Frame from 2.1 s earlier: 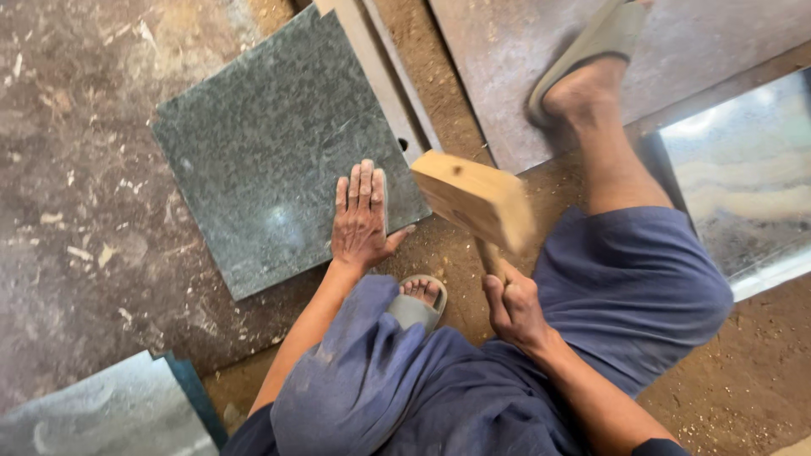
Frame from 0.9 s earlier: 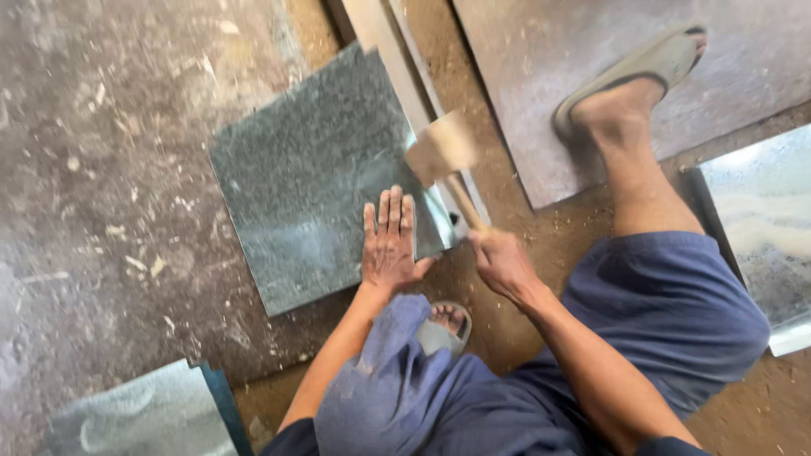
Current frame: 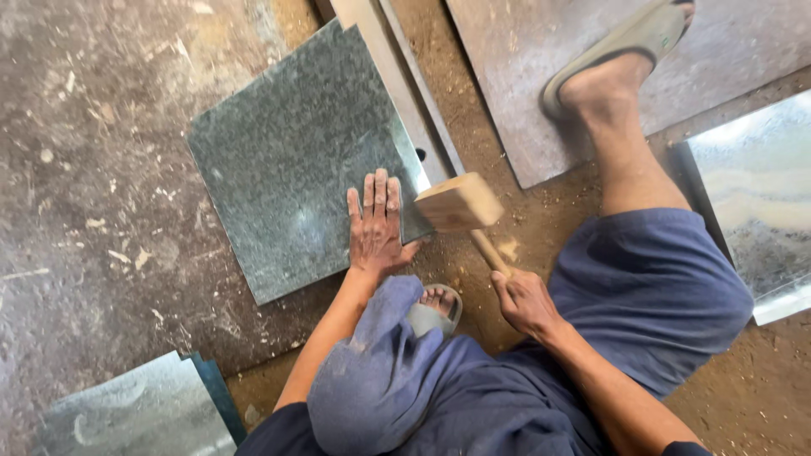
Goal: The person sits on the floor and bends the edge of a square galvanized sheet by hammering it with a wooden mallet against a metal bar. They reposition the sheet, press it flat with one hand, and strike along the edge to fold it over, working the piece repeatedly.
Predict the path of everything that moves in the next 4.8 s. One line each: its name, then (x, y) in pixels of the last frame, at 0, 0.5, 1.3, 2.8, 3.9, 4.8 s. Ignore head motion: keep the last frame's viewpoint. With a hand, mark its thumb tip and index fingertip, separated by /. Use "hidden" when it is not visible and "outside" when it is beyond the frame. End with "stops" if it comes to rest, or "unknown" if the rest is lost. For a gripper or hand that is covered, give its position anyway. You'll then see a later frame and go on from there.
square galvanized metal sheet: (308, 165) (309, 176) (304, 180) (304, 179) (305, 174) (306, 172)
wooden mallet: (469, 222) (474, 187) (381, 20) (423, 30) (461, 145) (534, 225)
left hand: (425, 240)/(389, 180) (425, 197)/(382, 152) (422, 158)/(349, 102) (419, 156)/(352, 101) (375, 133)/(353, 100) (373, 140)/(352, 109)
right hand: (499, 276)/(509, 292) (494, 234)/(509, 256) (418, 94)/(433, 122) (436, 118)/(445, 152) (474, 216)/(473, 235) (502, 296)/(493, 319)

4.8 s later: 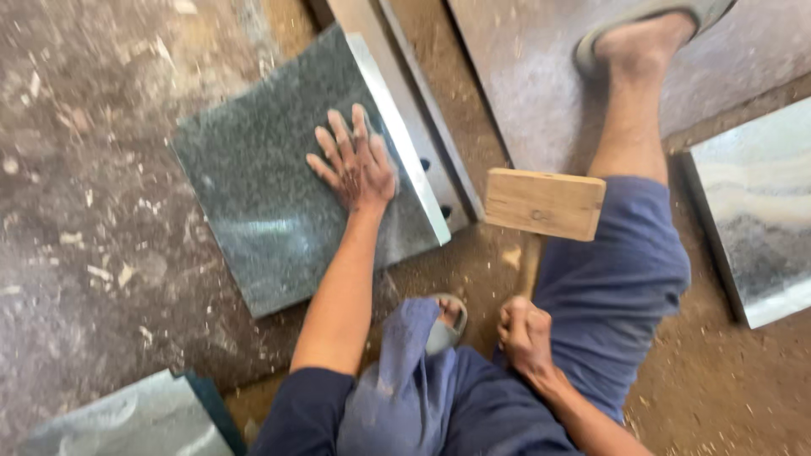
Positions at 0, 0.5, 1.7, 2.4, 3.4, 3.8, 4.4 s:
wooden mallet: (539, 225) (479, 184) (438, 68) (432, 37) (654, 110) (604, 183) (512, 216)
left hand: (377, 140)/(355, 108) (378, 127)/(355, 102) (364, 133)/(338, 102) (363, 130)/(335, 100) (389, 133)/(376, 95) (396, 137)/(396, 124) (395, 141)/(395, 129)
right hand: (508, 296)/(499, 318) (486, 247)/(491, 276) (453, 148)/(451, 170) (438, 109)/(434, 137) (582, 203)/(552, 221) (530, 247)/(510, 270) (502, 285)/(497, 313)

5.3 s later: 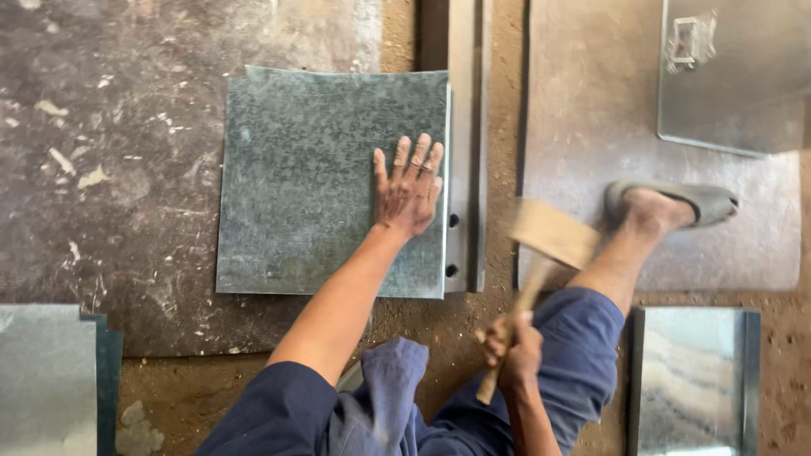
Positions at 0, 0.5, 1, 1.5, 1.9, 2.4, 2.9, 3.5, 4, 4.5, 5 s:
wooden mallet: (545, 257) (494, 216) (598, 202) (548, 164) (578, 146) (541, 129) (528, 104) (498, 104) (511, 86) (516, 128) (488, 155)
left hand: (438, 180)/(439, 143) (436, 183)/(437, 146) (437, 181)/(436, 145) (435, 183)/(436, 146) (436, 181)/(434, 145) (437, 182)/(433, 144) (459, 196)/(427, 134) (460, 198)/(427, 136) (461, 196)/(425, 135) (459, 194)/(424, 133) (425, 169)/(426, 137)
right hand: (523, 308)/(497, 329) (515, 274)/(496, 293) (532, 239)/(517, 254) (528, 212)/(506, 231) (525, 196)/(512, 207) (519, 182)/(503, 198) (511, 209)/(493, 235) (493, 197)/(488, 226) (487, 176)/(486, 205) (492, 214)/(486, 241) (487, 250)/(481, 276)

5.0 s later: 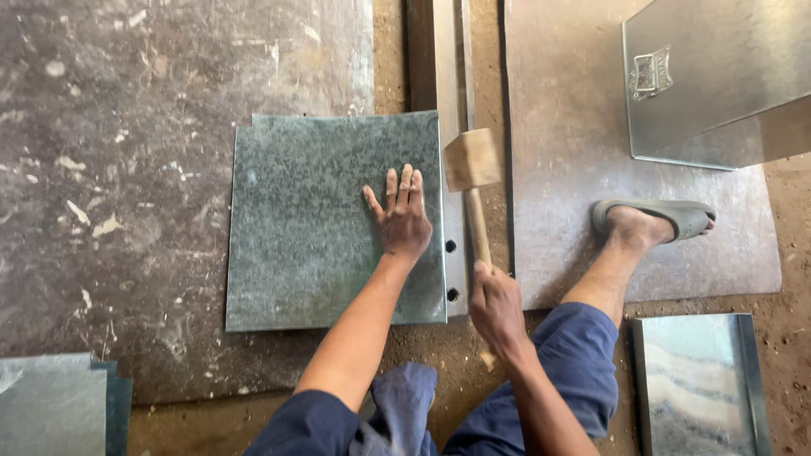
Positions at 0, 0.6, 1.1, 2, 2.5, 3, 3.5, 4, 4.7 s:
wooden mallet: (473, 185) (471, 214) (474, 242) (483, 279) (468, 280) (478, 326) (490, 337) (471, 318) (491, 318)
left hand: (416, 200)/(415, 172) (413, 200)/(413, 173) (416, 193)/(413, 169) (426, 329)/(411, 255) (426, 327)/(410, 255) (427, 325)/(411, 255) (422, 326)/(410, 257) (421, 327)/(411, 258) (434, 265)/(433, 180)
right hand: (478, 271)/(475, 297) (475, 303)/(475, 320) (476, 318)/(478, 333) (480, 354)/(476, 352) (477, 364)/(476, 374) (479, 393)/(480, 401) (490, 405)/(486, 414) (483, 396)/(481, 418) (500, 380)/(491, 406)

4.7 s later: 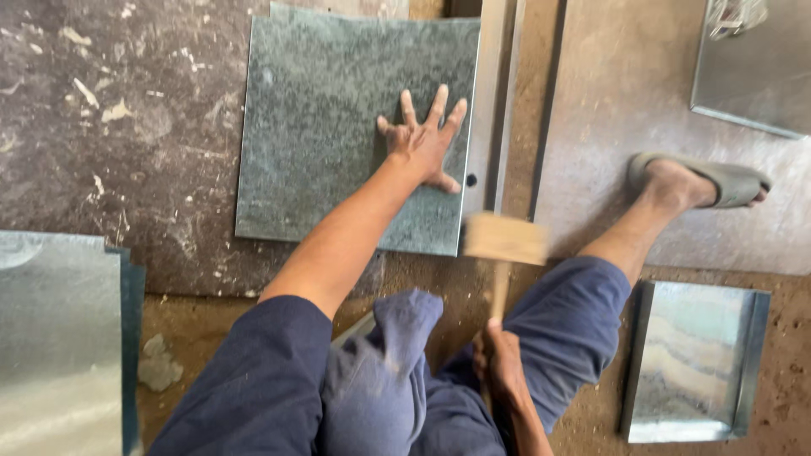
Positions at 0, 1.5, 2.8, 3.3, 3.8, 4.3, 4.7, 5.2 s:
square galvanized metal sheet: (357, 133) (356, 140) (359, 150) (368, 134) (452, 110) (411, 136) (377, 135) (371, 132)
wooden mallet: (503, 260) (564, 128) (553, 137) (560, 159) (567, 182) (573, 204) stops
left hand: (453, 197)/(464, 102) (449, 194)/(464, 103) (444, 183)/(441, 101) (374, 241)/(372, 246) (351, 153)/(336, 147) (304, 143)/(306, 153) (258, 134)/(260, 145) (248, 125)/(246, 133)
right hand: (502, 319)/(489, 342) (535, 184)/(518, 207) (530, 190)/(521, 213) (440, 161)/(442, 178) (385, 202)/(394, 211) (495, 275)/(521, 265) (457, 239)/(465, 243) (445, 242)/(450, 246)

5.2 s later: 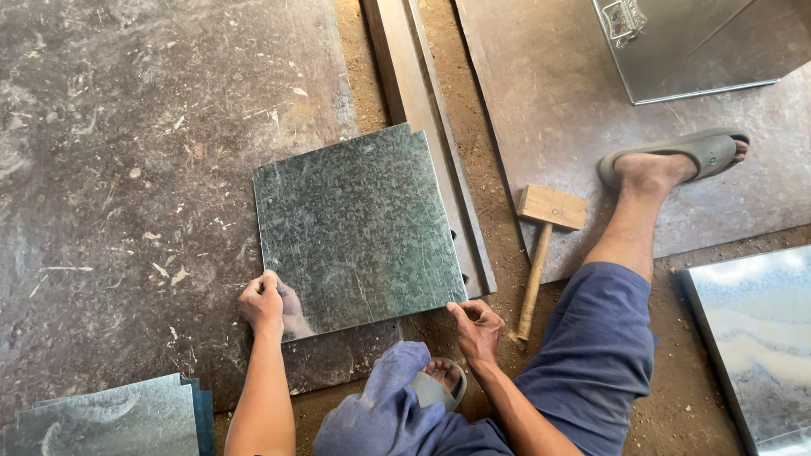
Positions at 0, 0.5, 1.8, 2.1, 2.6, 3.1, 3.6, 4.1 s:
wooden mallet: (547, 229) (547, 229) (545, 228) (543, 242) (482, 314) (549, 290) (553, 249) (530, 292)
left hand: (267, 261)/(269, 266) (270, 263)/(268, 267) (448, 313)/(424, 248) (446, 316)/(423, 252) stops
right hand: (450, 301)/(457, 303) (449, 301)/(456, 303) (511, 279)/(537, 275) (530, 298)/(532, 324) (517, 375)/(522, 396) (531, 363)/(522, 388) (511, 315)/(504, 332) (525, 361)/(520, 391)

